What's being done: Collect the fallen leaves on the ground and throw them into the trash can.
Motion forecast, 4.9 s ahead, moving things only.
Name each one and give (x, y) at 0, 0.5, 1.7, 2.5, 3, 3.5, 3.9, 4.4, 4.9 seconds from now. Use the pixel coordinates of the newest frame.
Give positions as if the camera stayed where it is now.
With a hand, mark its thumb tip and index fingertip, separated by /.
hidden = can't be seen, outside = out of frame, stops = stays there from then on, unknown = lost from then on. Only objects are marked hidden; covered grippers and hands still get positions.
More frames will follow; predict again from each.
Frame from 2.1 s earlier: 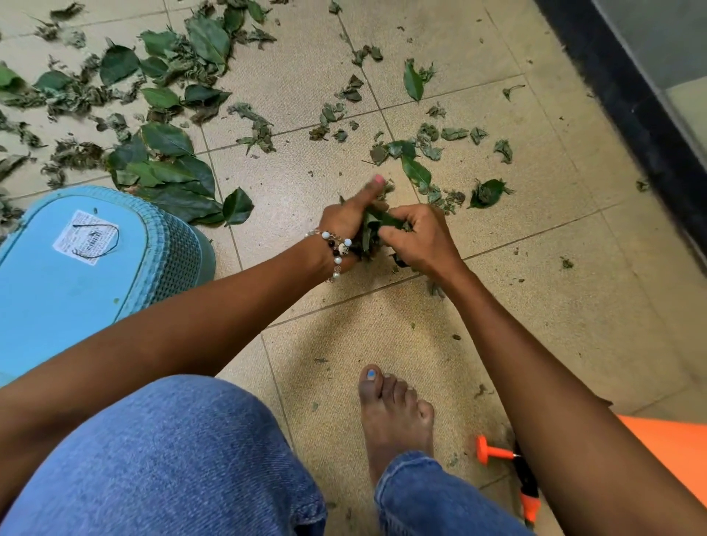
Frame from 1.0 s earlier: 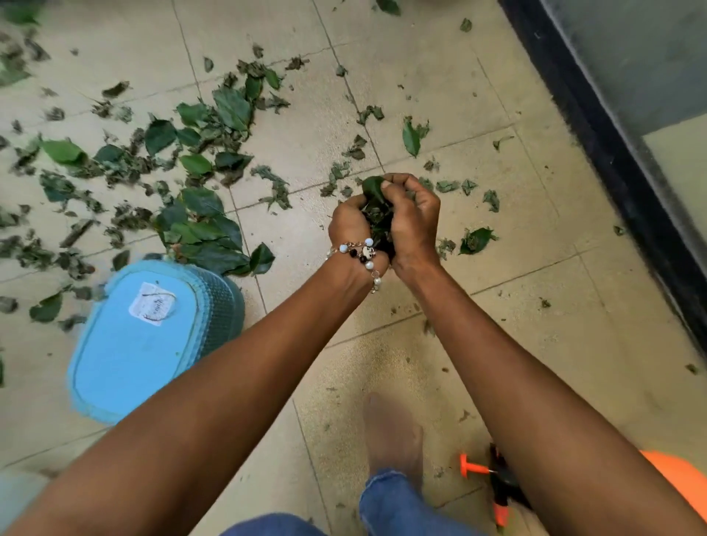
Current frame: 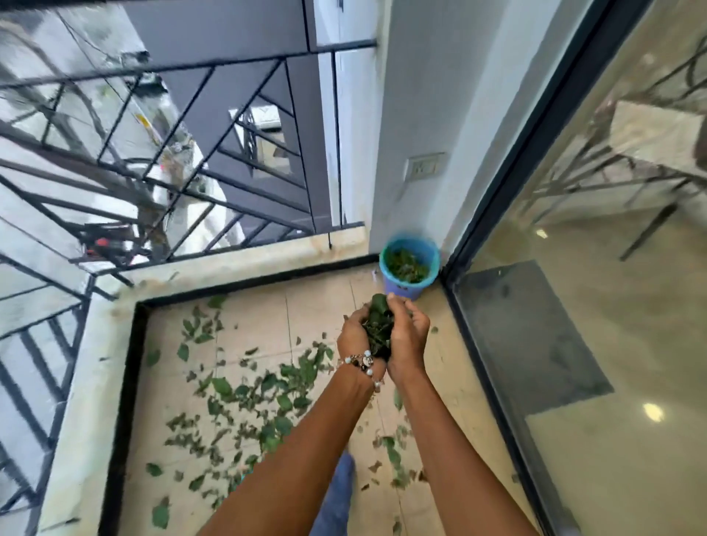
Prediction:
bunch of green and dried leaves: (379, 327) (401, 223) (404, 243) hidden hidden hidden hidden hidden hidden
left hand: (372, 312)/(382, 308) (394, 214)/(400, 220) (379, 233)/(386, 243) (296, 346)/(304, 349) (358, 466)/(363, 471) (376, 470)/(379, 474) (380, 453)/(385, 457) (375, 452)/(375, 462) (363, 442)/(368, 453)
right hand: (385, 296)/(379, 303) (407, 212)/(406, 214) (417, 242)/(411, 253) (386, 317)/(374, 323) (423, 479)/(421, 477) outside/(420, 533) (387, 520)/(395, 509) (380, 483)/(379, 480) (397, 460)/(412, 452)

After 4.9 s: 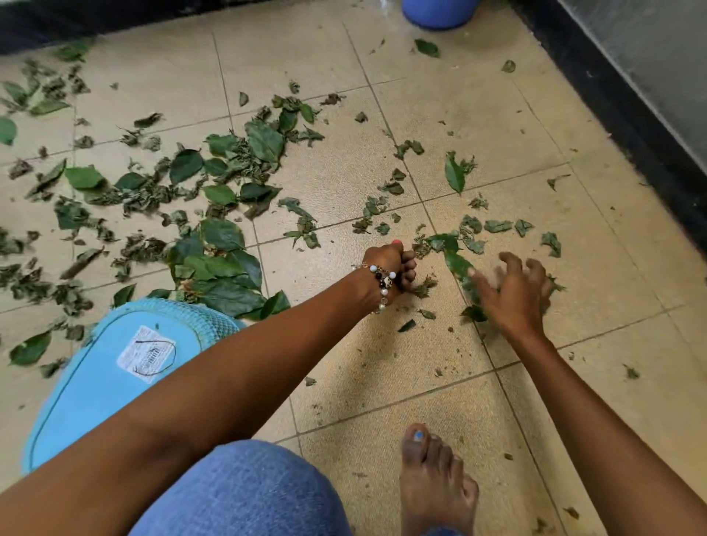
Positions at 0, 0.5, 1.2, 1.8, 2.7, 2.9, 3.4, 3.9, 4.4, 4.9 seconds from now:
bunch of mostly dried leaves: (458, 256) (457, 274) (443, 282) (415, 245) (428, 239) (428, 253) (436, 255) (406, 261) (392, 273) (368, 258)
left hand: (397, 247)/(411, 259) (402, 250)/(412, 264) (438, 240)/(457, 260) (413, 229)/(417, 240) (416, 194)/(443, 231) (428, 199)/(439, 230) (437, 234)/(437, 251) (411, 239)/(410, 252) (392, 248)/(398, 272) (359, 228)/(372, 245)
right hand: (474, 272)/(501, 259) (476, 325)/(461, 291) (445, 284)/(436, 270) (487, 233)/(526, 215) (444, 230)/(439, 216) (444, 256)/(422, 237) (487, 338)/(506, 306) (406, 319)/(406, 294) (420, 297)/(414, 290) (393, 240)/(380, 228)

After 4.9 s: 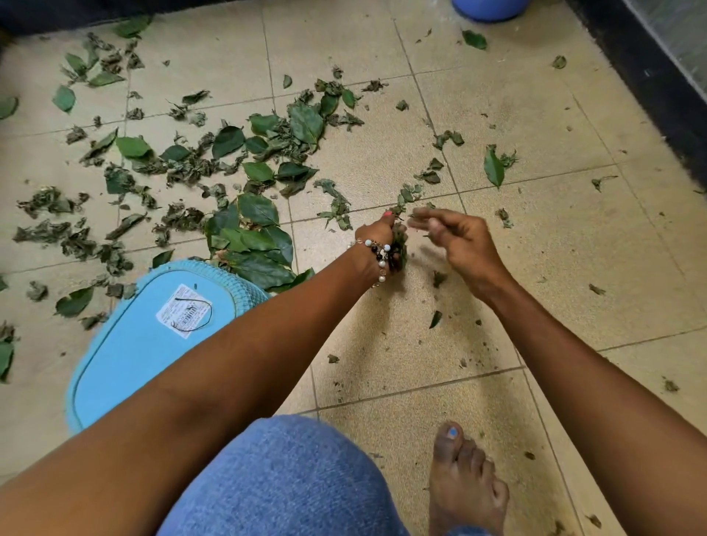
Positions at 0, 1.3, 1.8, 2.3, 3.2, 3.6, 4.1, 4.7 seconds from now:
bunch of mostly dried leaves: (398, 245) (415, 258) (424, 257) (412, 257) (399, 251) (395, 256) (402, 235) (382, 213)
left hand: (393, 213)/(404, 231) (417, 228)/(421, 249) unknown
right hand: (428, 225)/(415, 213) (461, 329)/(448, 312) (428, 238)/(421, 226) (458, 249)/(451, 227) (431, 277)/(410, 251) (435, 290)/(427, 284) (404, 216)/(394, 203) (494, 224)/(500, 215)

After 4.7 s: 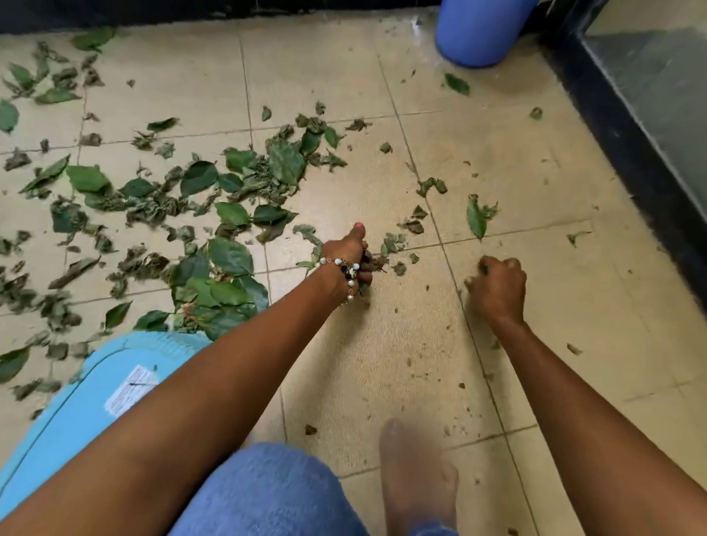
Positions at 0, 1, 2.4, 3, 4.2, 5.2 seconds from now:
bunch of mostly dried leaves: (366, 265) (387, 240) (356, 235) (343, 259) (400, 277) (352, 264)
left hand: (362, 226)/(365, 249) (388, 206)/(392, 226) (349, 207)/(353, 224) (343, 226)/(347, 245) (393, 225)/(424, 259) (350, 240)/(339, 248)
right hand: (477, 277)/(483, 266) (460, 242)/(454, 225) (404, 221)/(402, 206) (382, 279)/(360, 251) (404, 276)/(388, 260) (407, 297)/(436, 266)

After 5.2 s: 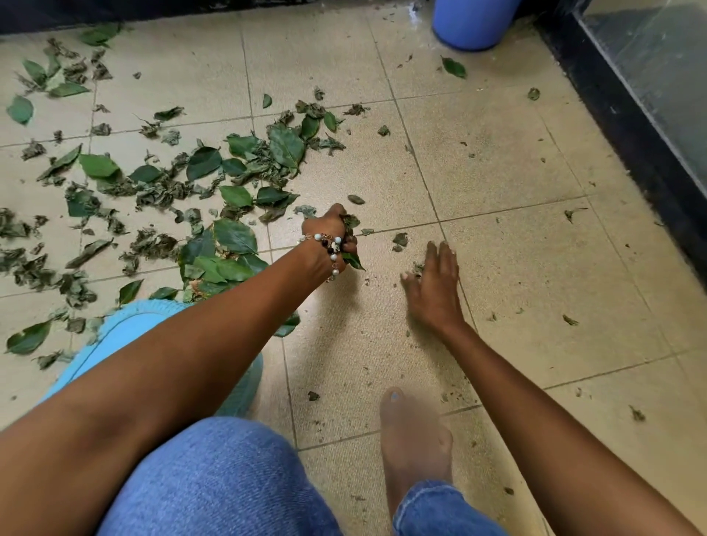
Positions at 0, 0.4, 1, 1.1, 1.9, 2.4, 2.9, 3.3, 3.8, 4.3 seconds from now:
bunch of mostly dried leaves: (349, 241) (320, 237) (347, 254) (353, 258) (329, 259) (340, 263) (352, 266) (355, 270) (389, 233) outside
left hand: (348, 217)/(336, 224) (330, 256)/(339, 266) (340, 228)/(335, 236) (350, 226)/(342, 235) (328, 229)/(327, 236) (340, 234)/(337, 242) (354, 237)/(348, 246) (359, 240)/(351, 250) (374, 207)/(379, 217) outside
right hand: (404, 274)/(432, 243) (358, 237)/(354, 193) (378, 282)/(368, 255) (398, 289)/(382, 267) (360, 262)/(353, 242) (397, 284)/(379, 267) (415, 290)/(405, 280) (427, 265)/(424, 257) (416, 210)/(415, 203) outside

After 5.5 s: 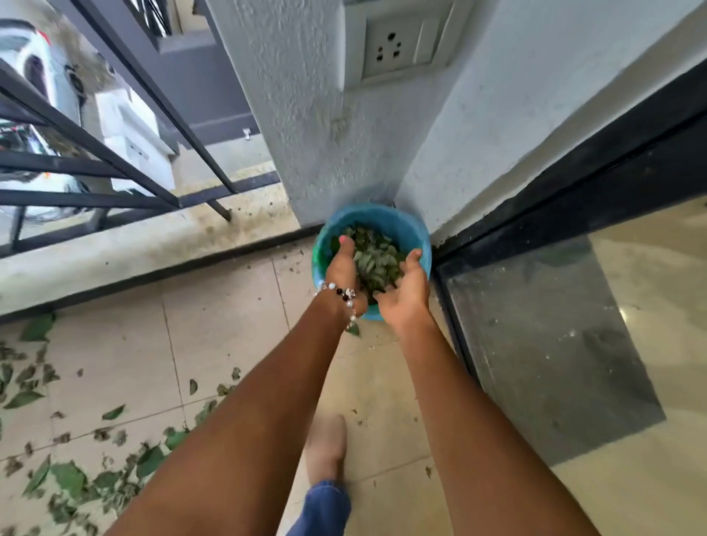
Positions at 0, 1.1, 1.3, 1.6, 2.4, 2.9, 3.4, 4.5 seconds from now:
small handful of leaves and scraps: hidden hidden hidden hidden (294, 378) (236, 418) (241, 421) (217, 439)
left hand: (350, 235)/(380, 249) (322, 344)/(328, 344) (313, 330)/(319, 330) (292, 337)/(299, 336) (259, 379)/(275, 384) (229, 409)/(231, 417) (228, 406)/(232, 420) (211, 432)/(209, 442)
right hand: (410, 249)/(390, 254) (408, 357)/(407, 345) (397, 346)/(394, 342) (348, 332)/(345, 326) (293, 378)/(290, 375) (253, 420)/(247, 414) (300, 410)/(294, 410) (254, 412)/(252, 390)

